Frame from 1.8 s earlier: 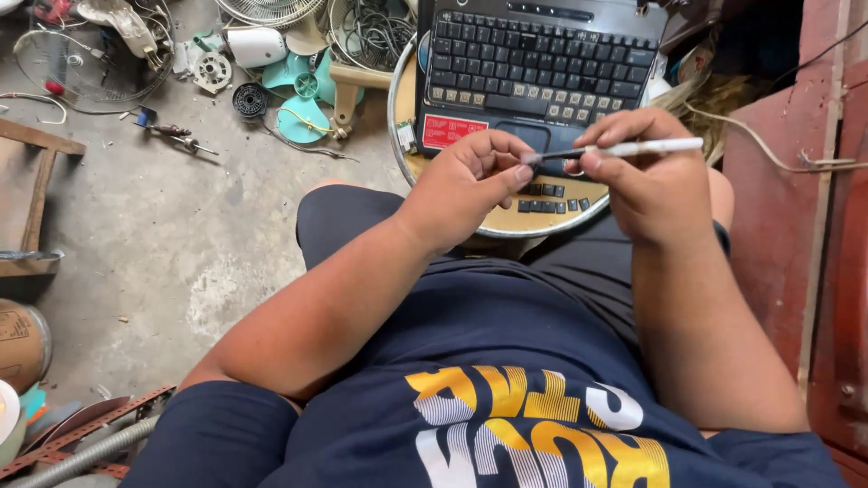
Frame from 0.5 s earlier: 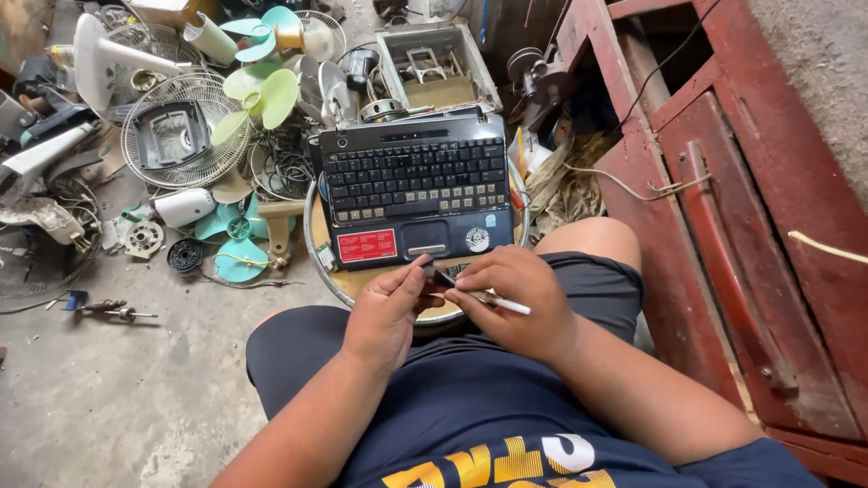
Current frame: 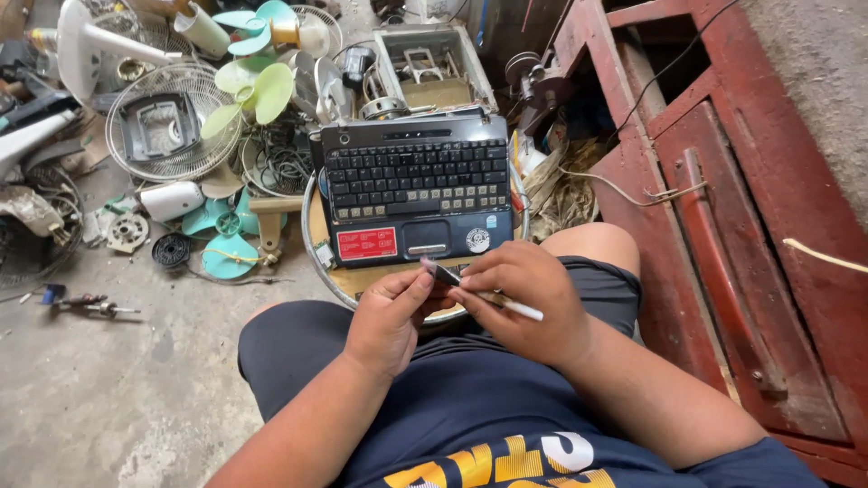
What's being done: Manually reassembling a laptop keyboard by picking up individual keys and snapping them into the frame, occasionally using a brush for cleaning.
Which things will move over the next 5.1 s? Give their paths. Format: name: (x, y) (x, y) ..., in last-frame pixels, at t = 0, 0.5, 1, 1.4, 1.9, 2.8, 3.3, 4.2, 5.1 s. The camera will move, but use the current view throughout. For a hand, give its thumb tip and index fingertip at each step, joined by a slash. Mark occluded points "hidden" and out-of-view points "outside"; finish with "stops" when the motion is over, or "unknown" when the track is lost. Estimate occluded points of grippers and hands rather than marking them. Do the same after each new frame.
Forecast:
white-handled paintbrush: (484, 291) (485, 305) (493, 315) (494, 310) (499, 308) (485, 316) (500, 310) (505, 309) (532, 302)
small black keycap: (430, 271) (438, 271) (443, 270) (442, 272) (435, 276) (434, 279) (439, 282) (447, 292) (457, 285)
left hand: (428, 279)/(434, 265) (434, 271)/(441, 264) (436, 272)/(444, 256) (435, 274)/(443, 261) (428, 275)/(437, 266) (425, 281)/(434, 269) (430, 282)/(441, 271) (449, 299)/(440, 276) (454, 293)/(449, 279)
right hand: (455, 286)/(460, 287) (455, 301)/(462, 299) (456, 306)/(465, 307) (462, 301)/(469, 301) (470, 301)/(478, 300) (453, 310)/(463, 310) (468, 308)/(480, 306) (471, 305)/(485, 303) (494, 302)/(515, 296)

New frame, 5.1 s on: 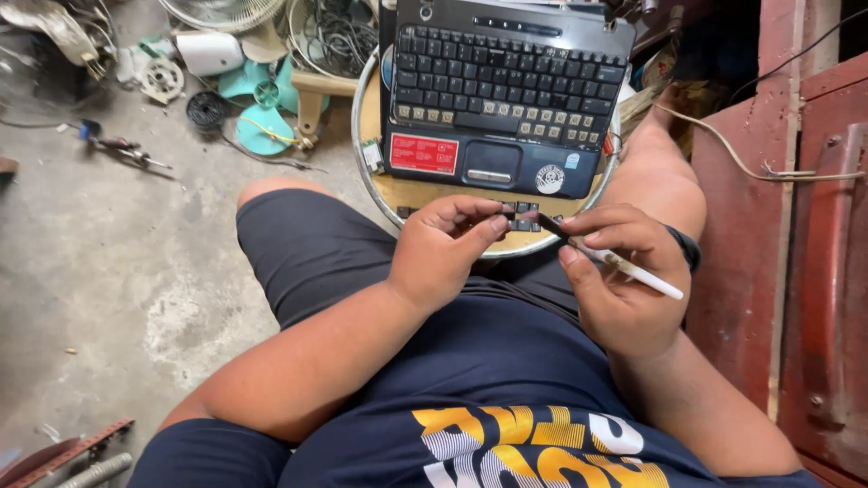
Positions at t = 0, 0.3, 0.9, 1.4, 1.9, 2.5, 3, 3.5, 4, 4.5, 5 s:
white-handled paintbrush: (605, 256) (615, 257) (648, 229) (659, 251) (676, 271) (654, 254) (671, 271) (661, 293) (692, 285) (603, 262) (581, 271)
small black keycap: (509, 216) (517, 219) (536, 268) hidden hidden (539, 262) (534, 267) (537, 268) (531, 263) (535, 267) (518, 255)
left hand: (504, 223)/(500, 206) (510, 229)/(507, 217) (526, 279)/(537, 275) (538, 266)/(549, 280) (537, 271)/(549, 280) (529, 265)/(545, 274) (521, 265)/(540, 278) (523, 268)/(540, 280) (524, 275)/(530, 275) (532, 293)/(516, 206) (514, 282)/(514, 234)
right hand: (558, 245)/(586, 244) (566, 248)/(598, 253) (602, 251)/(619, 206) (610, 262)/(642, 224) (622, 285)/(653, 239) (612, 267)/(636, 217) (622, 282)/(648, 242) (604, 304)/(633, 271) (637, 279)/(622, 274) (555, 259)/(543, 269) (540, 262)/(532, 267)

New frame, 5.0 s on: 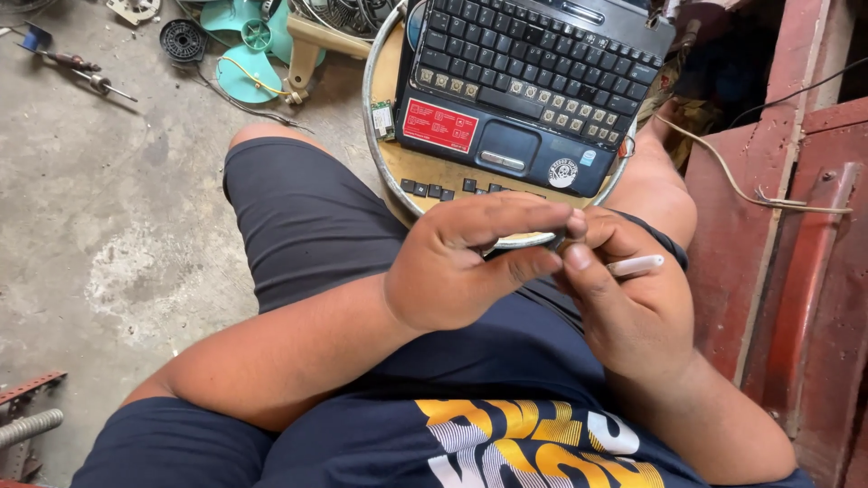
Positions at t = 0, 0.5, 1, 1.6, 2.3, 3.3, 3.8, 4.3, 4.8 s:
white-handled paintbrush: (620, 268) (681, 345) (683, 337) (696, 319) (703, 322) (742, 297) (737, 296) (674, 316) (638, 311)
small black keycap: (559, 244) (529, 234) (538, 253) (548, 255) (544, 250) hidden hidden hidden hidden
left hand: (553, 272)/(568, 221) (508, 253)/(533, 212) (519, 278)/(544, 236) (532, 280)/(556, 239) (526, 276)/(554, 236) (556, 273)/(583, 260) (550, 272)/(575, 250) (553, 246)/(572, 209) (547, 235)/(580, 189)
right hand: (577, 255)/(566, 259) (677, 372)/(708, 347) (620, 328)/(675, 316) (662, 316)/(738, 322) (648, 319)/(705, 315) (705, 300)/(762, 290) (664, 299)/(729, 292) (628, 310)/(672, 307) (582, 296)/(605, 292)

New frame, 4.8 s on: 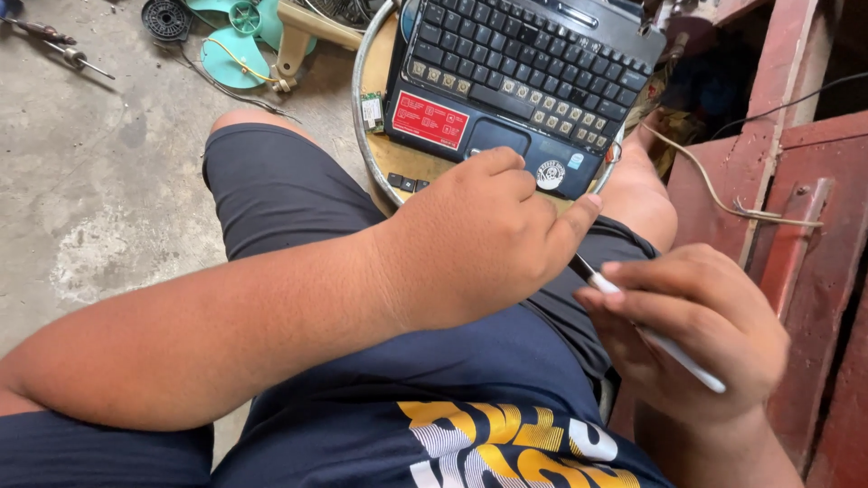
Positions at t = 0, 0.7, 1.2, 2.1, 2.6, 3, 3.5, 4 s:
white-handled paintbrush: (637, 319) (676, 267) (640, 237) (563, 108) (562, 103) (565, 100) (558, 101) (559, 108)
left hand: (553, 239)/(588, 194) (558, 243)/(593, 207) (543, 233)/(554, 208) (510, 88)/(520, 70) (507, 86)/(519, 68) (508, 93)/(521, 57) stops
right hand: (582, 301)/(607, 298) (624, 258)/(659, 257) (604, 235)/(629, 233) (543, 113)/(554, 101) (547, 109)/(551, 99) (550, 109)/(552, 101) (542, 100)/(549, 95) (546, 115)/(545, 107)

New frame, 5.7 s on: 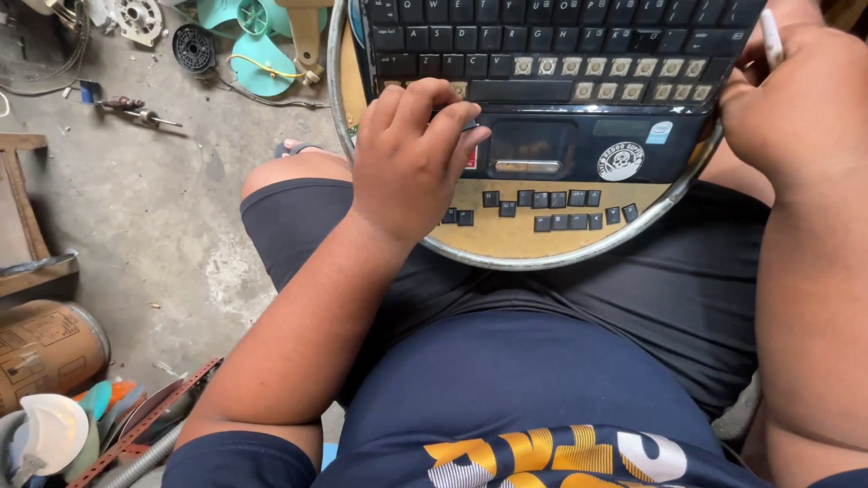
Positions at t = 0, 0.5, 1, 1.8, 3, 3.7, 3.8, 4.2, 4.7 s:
white-handled paintbrush: (772, 43) (778, 122) (782, 172) (736, 158) (705, 187) (673, 201) (677, 205) (689, 200) (801, 191)
orange-handled screwdriver: hidden hidden hidden hidden (686, 97) (657, 111) (666, 112) (677, 100) hidden
left hand: (479, 126)/(471, 103) (497, 112)/(489, 99) (544, 101)/(529, 84) (545, 106)/(527, 93) (543, 110)/(533, 97) (544, 107)/(530, 98) stops

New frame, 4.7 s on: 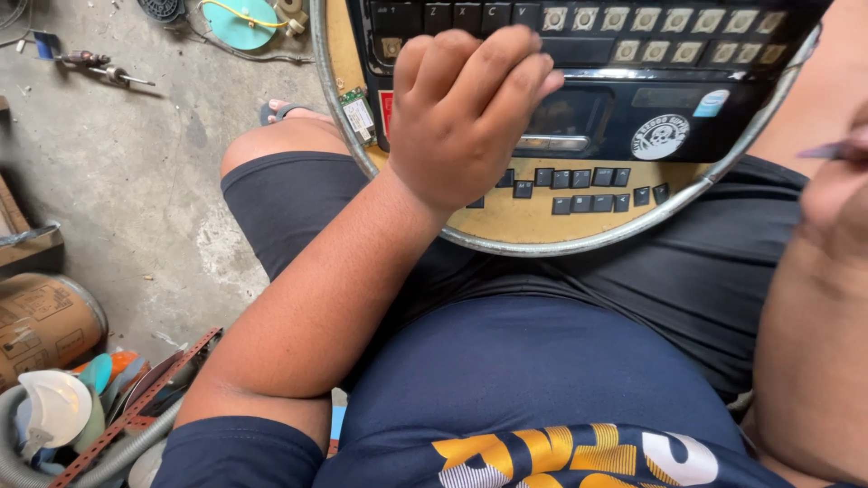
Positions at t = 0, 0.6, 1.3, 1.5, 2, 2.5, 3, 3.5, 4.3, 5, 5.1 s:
white-handled paintbrush: (844, 150) outside outside outside (616, 97) (625, 73) (610, 77) (611, 82) (646, 104) stops
left hand: (563, 67)/(545, 54) (543, 67)/(532, 50) (507, 77)/(525, 38) (517, 72)/(526, 57) (515, 60)/(519, 49) (497, 89)/(508, 62) (491, 92)/(504, 67) (494, 88)/(505, 71) (490, 90)/(494, 64) (538, 124)/(535, 111) (543, 122)/(546, 102)
right hand: outside/(853, 107) (846, 51)/(846, 59) outside outside (590, 93)/(599, 84) (594, 69)/(612, 64) (577, 71)/(592, 60) (572, 86)/(589, 74) (607, 104)/(570, 94) (569, 101)/(561, 86) (587, 88)/(577, 73)

